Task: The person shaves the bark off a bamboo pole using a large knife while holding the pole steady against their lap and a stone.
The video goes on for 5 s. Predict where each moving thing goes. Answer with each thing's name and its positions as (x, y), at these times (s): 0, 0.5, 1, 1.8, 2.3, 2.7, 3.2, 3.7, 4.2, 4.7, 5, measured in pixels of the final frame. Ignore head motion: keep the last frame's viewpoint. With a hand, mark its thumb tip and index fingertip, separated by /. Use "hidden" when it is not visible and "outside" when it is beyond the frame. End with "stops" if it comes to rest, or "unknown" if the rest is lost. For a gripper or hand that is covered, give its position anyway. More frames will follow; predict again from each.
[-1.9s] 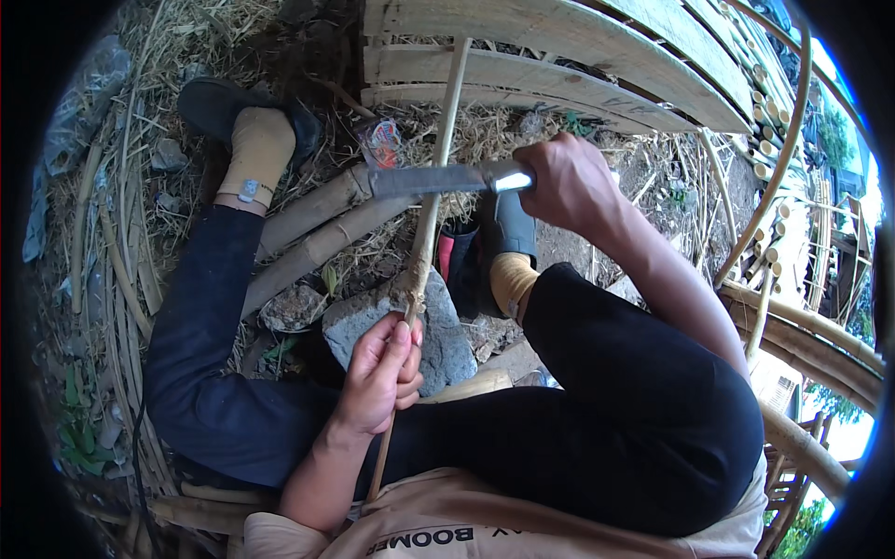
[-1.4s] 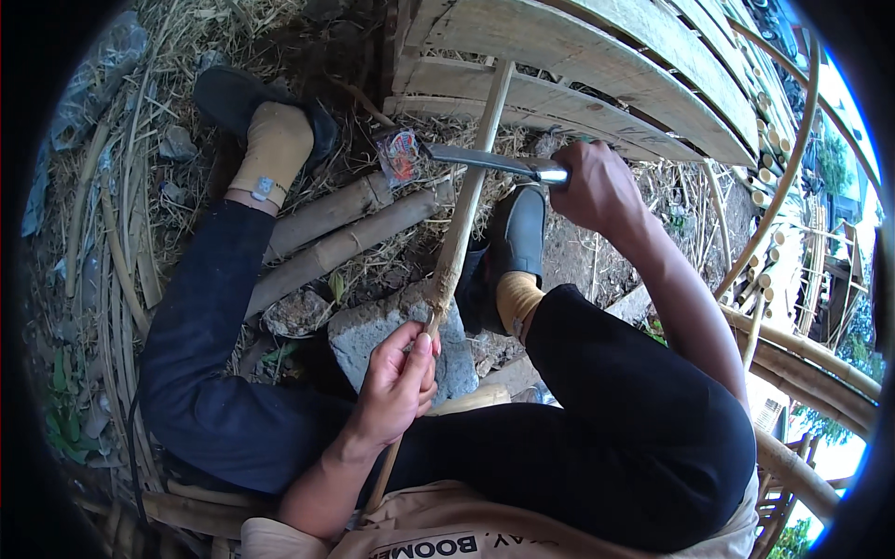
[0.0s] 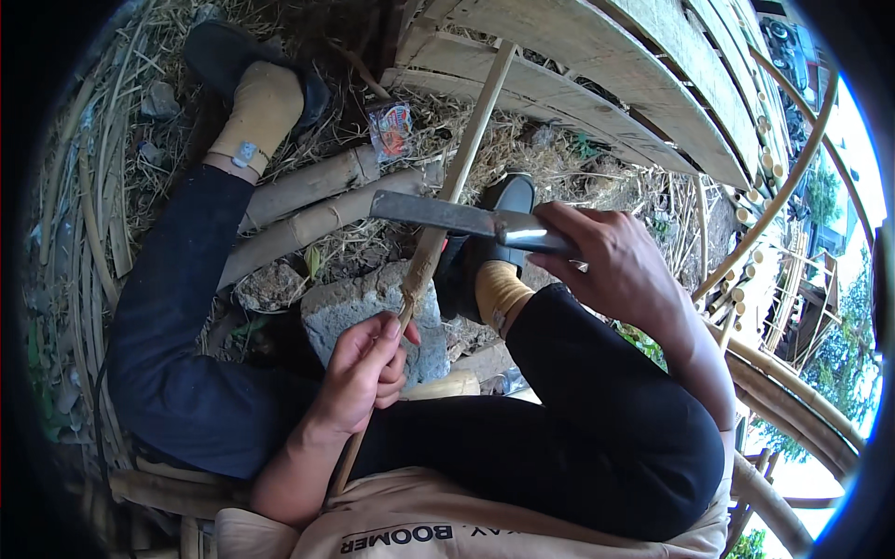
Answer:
thin bamboo pole: (421, 268) (420, 274) (422, 274) (430, 266) (425, 270) (425, 267) (428, 276) (426, 274) (439, 275) (432, 274) (431, 278)
large knife with metal handle: (485, 224) (485, 189) (511, 143) (538, 142) (510, 191) (525, 170) (529, 183) (509, 186) (587, 136) (502, 205) (494, 217)
left hand: (392, 321)/(411, 341) (402, 327)/(410, 341) (418, 341)/(414, 336) (424, 350)/(414, 345) (420, 352)/(411, 341) (422, 352)/(411, 340) (423, 354)/(416, 346) (429, 354)/(412, 344) stops
right hand: (546, 251)/(554, 222) (540, 208)/(544, 205) (549, 176)/(550, 169) (580, 168)/(577, 163) (555, 206)/(559, 198) (574, 183)/(576, 176) (571, 207)/(576, 200) (564, 196)/(565, 191) (619, 173)/(614, 161) (549, 234)/(557, 226) (548, 234)/(549, 228)

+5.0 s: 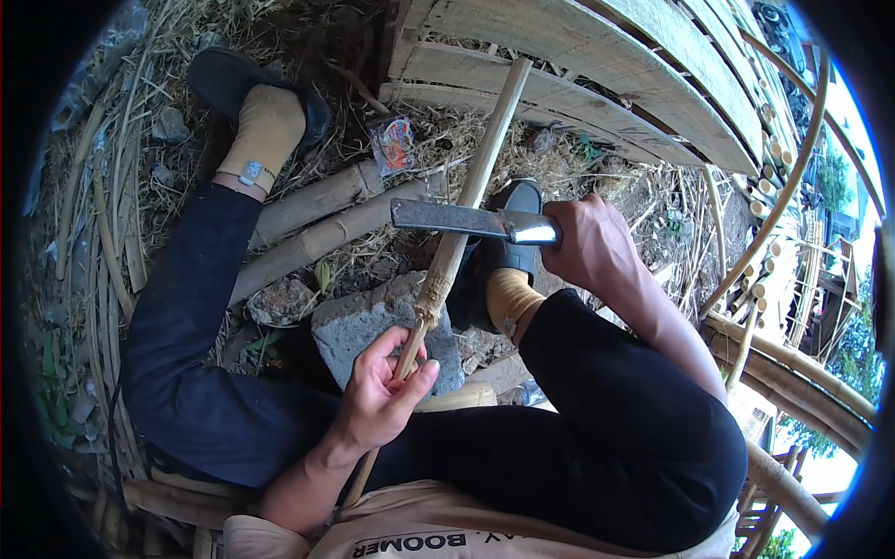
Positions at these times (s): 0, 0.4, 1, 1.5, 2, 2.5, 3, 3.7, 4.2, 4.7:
thin bamboo pole: (435, 286) (433, 290) (435, 290) (435, 289) (455, 295) (406, 280) (416, 281) (426, 286) stops
large knife with metal handle: (498, 224) (526, 179) (517, 179) (502, 211) (567, 168) (471, 216) (534, 127) (506, 174) (566, 119) (500, 174)
left hand: (437, 367)/(423, 359) (436, 370)/(421, 360) (430, 366)/(424, 363) (431, 369)/(423, 355) (436, 380)/(430, 377) (412, 362)/(402, 355) (421, 368)/(409, 359) (414, 359)/(421, 355) (417, 363)/(423, 359) (420, 367)/(419, 355)
right hand: (553, 238)/(554, 232) (571, 205)/(573, 199) (570, 200)/(572, 193) (551, 220)/(548, 209) (591, 198)/(591, 191) (532, 223)/(537, 211) (578, 158)/(576, 153) (556, 190)/(559, 181) (602, 152)/(601, 147) (554, 202)/(567, 199)

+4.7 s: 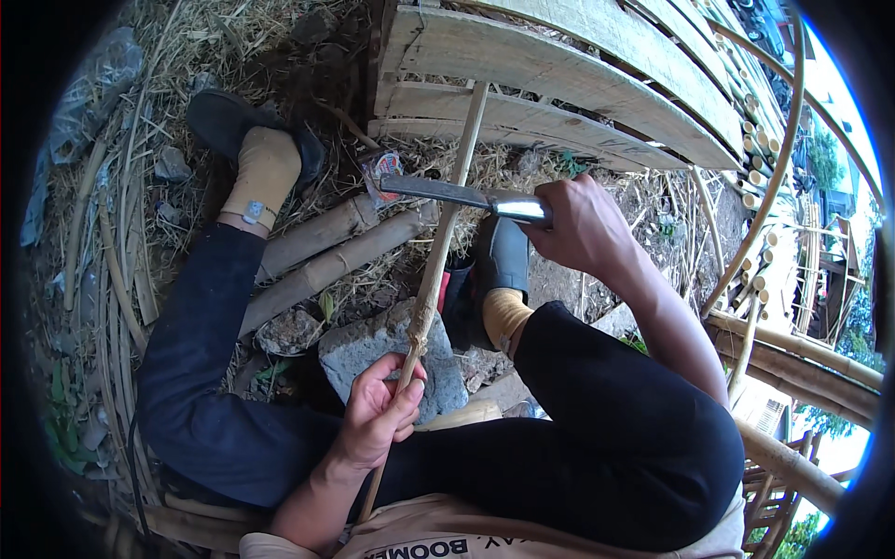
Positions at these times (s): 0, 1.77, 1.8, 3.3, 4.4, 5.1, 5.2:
thin bamboo pole: (424, 310) (439, 326) (441, 325) (444, 334) (455, 338) (466, 342) (458, 342)
large knife with metal handle: (487, 200) (516, 201) (522, 198) (501, 231) (558, 199) (574, 197) (548, 207)
left hand: (422, 386)/(421, 374) (413, 384)/(428, 392) (416, 386)/(430, 394) (423, 394)/(436, 401) (426, 402)/(436, 408) (433, 407)/(441, 414) (433, 408)/(441, 415)
right hand: (539, 222)/(551, 218) (555, 215)/(560, 209) (557, 218)/(561, 210) (567, 217)/(562, 211) (594, 218)/(589, 206) (605, 214)/(601, 206) (598, 218)/(594, 210)

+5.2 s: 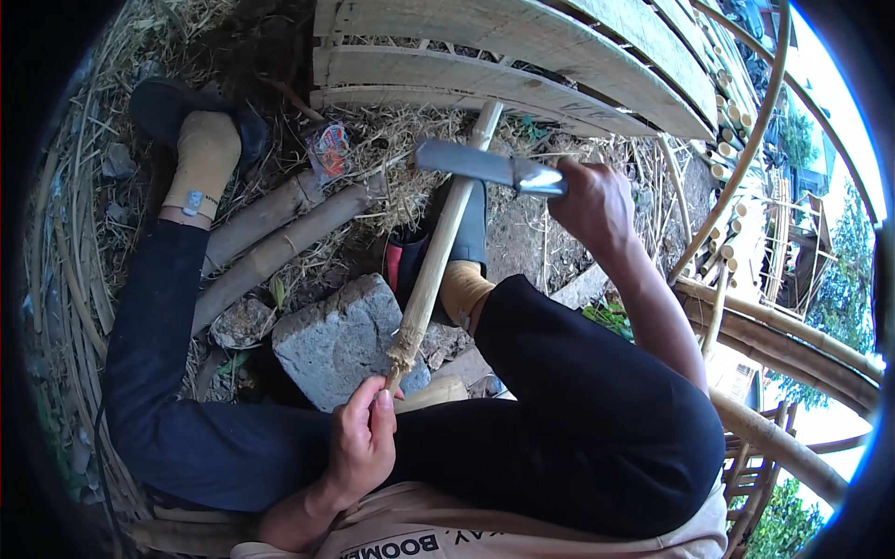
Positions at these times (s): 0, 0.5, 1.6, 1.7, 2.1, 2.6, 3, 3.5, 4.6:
thin bamboo pole: (415, 321) (424, 323) (422, 324) (425, 330) (427, 327) (418, 329) (436, 326) (429, 317) (458, 334)
large knife with metal handle: (510, 172) (511, 179) (541, 164) (542, 172) (555, 161) (539, 155) (536, 204) (608, 174) (594, 186)
left hand: (394, 394)/(403, 400) (400, 392)/(408, 397) (397, 395)/(404, 401) (399, 397)/(406, 402) (402, 393)/(409, 397) (398, 395)/(404, 399) (403, 396)/(411, 401) (400, 390)/(408, 392) (416, 404)/(423, 413)
right hand: (566, 184)/(561, 175) (569, 197)/(567, 189) (576, 188)/(575, 185) (582, 192)/(581, 189) (588, 190)/(586, 185) (580, 184)/(576, 181) (588, 202)/(586, 197) (603, 204)/(606, 207) (611, 210)/(613, 207)

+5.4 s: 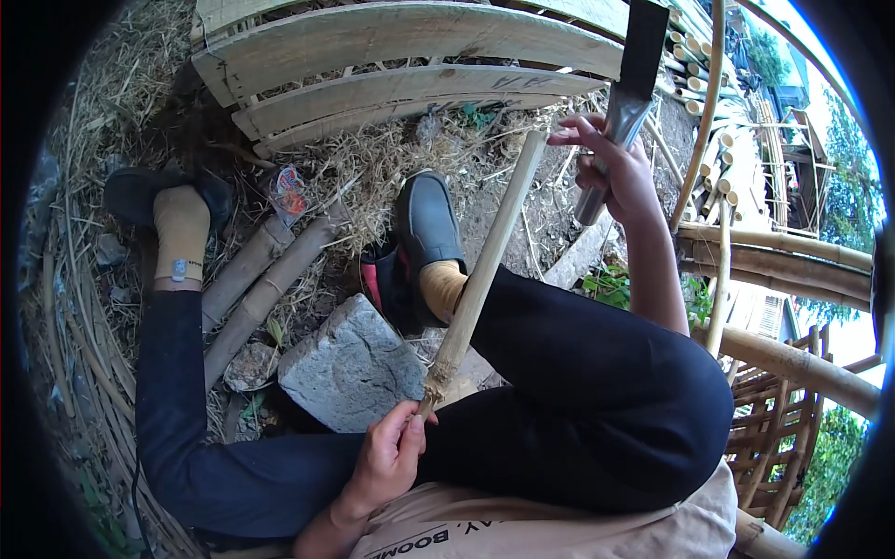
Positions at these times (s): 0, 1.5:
thin bamboo pole: (457, 335) (479, 351)
right hand: (580, 121)/(565, 124) (597, 142)/(601, 153)

